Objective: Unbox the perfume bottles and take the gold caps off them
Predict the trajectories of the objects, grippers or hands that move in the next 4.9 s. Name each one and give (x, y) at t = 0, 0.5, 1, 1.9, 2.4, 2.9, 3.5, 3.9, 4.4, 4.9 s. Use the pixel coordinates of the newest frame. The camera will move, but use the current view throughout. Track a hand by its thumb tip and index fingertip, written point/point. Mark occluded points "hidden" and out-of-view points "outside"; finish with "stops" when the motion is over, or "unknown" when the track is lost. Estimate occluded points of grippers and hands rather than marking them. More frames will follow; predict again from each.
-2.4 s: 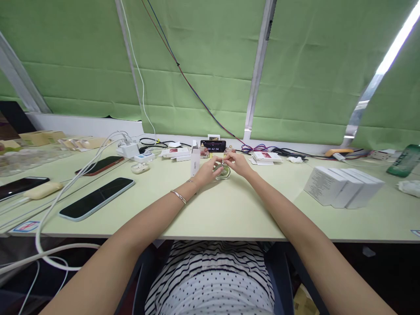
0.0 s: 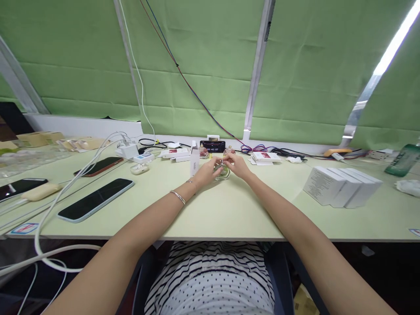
round glass perfume bottle: (224, 172) (224, 172) (224, 171) (221, 171) (220, 172) (222, 168) (238, 167) (243, 158) (213, 147) (214, 156)
white perfume box: (195, 162) (195, 162) (195, 162) (195, 162) (193, 157) (209, 160) (215, 167) (216, 167) (216, 169) (217, 171)
left hand: (222, 169)/(223, 162) (222, 169)/(222, 158) (222, 169)/(220, 157) (220, 170)/(220, 156) (210, 160)/(210, 150) (207, 162)/(203, 151) (211, 155)/(210, 159) (212, 159)/(210, 153) (215, 161)/(212, 155) (216, 163)/(213, 153)
right hand: (224, 162)/(223, 162) (225, 161)/(222, 158) (227, 168)/(225, 156) (219, 168)/(219, 156) (220, 171)/(219, 158) (224, 169)/(225, 155) (241, 162)/(253, 157) (242, 154)/(256, 150) (213, 150)/(217, 133) (215, 157)/(216, 142)

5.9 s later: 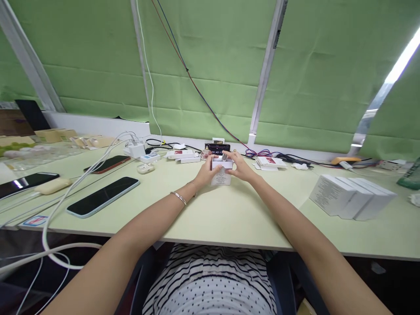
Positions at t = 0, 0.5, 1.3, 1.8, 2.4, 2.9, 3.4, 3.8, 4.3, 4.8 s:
left hand: (221, 166)/(219, 158) (221, 166)/(219, 158) (222, 166)/(219, 158) (218, 160)/(216, 154) stops
right hand: (226, 170)/(222, 152) (225, 172)/(220, 161) (225, 169)/(234, 160) (225, 169)/(234, 160) (225, 169)/(234, 160) (225, 169)/(234, 163) stops

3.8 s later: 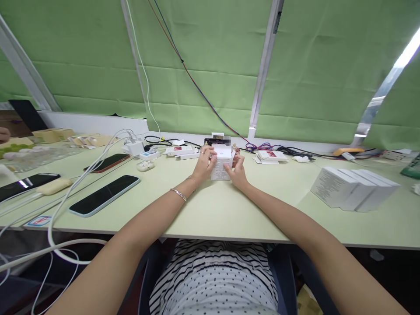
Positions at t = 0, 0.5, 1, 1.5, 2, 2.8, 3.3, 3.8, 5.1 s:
right hand: (224, 164)/(233, 159) (225, 164)/(233, 159) (225, 164)/(233, 159) (224, 165)/(232, 154) (225, 165)/(228, 158) (231, 163)/(234, 162) (237, 155)/(236, 151) (236, 157)/(232, 158) (224, 164)/(221, 160)

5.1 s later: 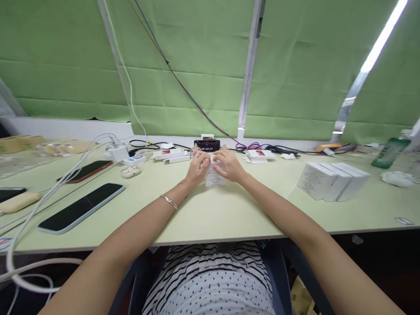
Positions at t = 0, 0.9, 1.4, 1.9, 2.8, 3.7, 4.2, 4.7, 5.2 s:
white perfume box: (215, 172) (295, 182) (300, 179) stops
white perfume box with red picture: (259, 155) (259, 155) (259, 155) (257, 153) (233, 171) (222, 173) (218, 173) stops
left hand: (209, 160)/(211, 162) (213, 163)/(214, 162) (219, 180)/(220, 179) (218, 181)/(220, 180) (214, 169)/(211, 165) (220, 181)/(218, 169) (215, 179)/(214, 166) stops
right hand: (215, 166)/(212, 162) (295, 181)/(299, 167) (306, 172)/(302, 161) (250, 164)/(251, 161) (245, 158)/(244, 154) (232, 167)/(227, 166) (230, 168)/(226, 167) (229, 173)/(225, 167) (234, 179)/(225, 166)

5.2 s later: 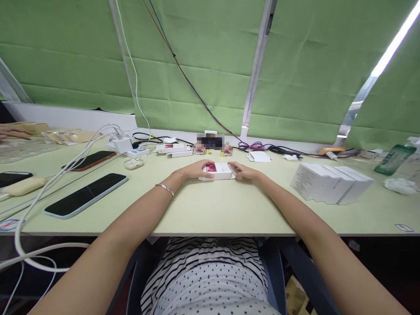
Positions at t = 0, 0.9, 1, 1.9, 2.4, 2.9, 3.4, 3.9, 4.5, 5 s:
white perfume box with red picture: (218, 171) (217, 171) (217, 171) (216, 171) (222, 158) (201, 151) stops
white cardboard insert: (259, 157) (259, 157) (259, 157) (259, 157) (259, 157) (261, 156) (257, 157) (238, 163) (229, 169) (229, 168)
left hand: (213, 176)/(215, 163) (213, 177)/(215, 164) (213, 177)/(215, 164) (213, 177)/(215, 164) (214, 159)/(214, 151) (205, 160)/(198, 152) (203, 154)/(189, 141) (216, 165)/(219, 157) (224, 179)/(227, 175) (223, 178)/(221, 176)
right hand: (235, 177)/(227, 164) (231, 177)/(229, 168) (231, 177)/(229, 168) (226, 178)/(224, 165) (230, 162)/(226, 165) (247, 162)/(248, 156) (245, 163)/(248, 162) (232, 169)/(230, 168) (234, 164)/(234, 169) (240, 162)/(240, 165)

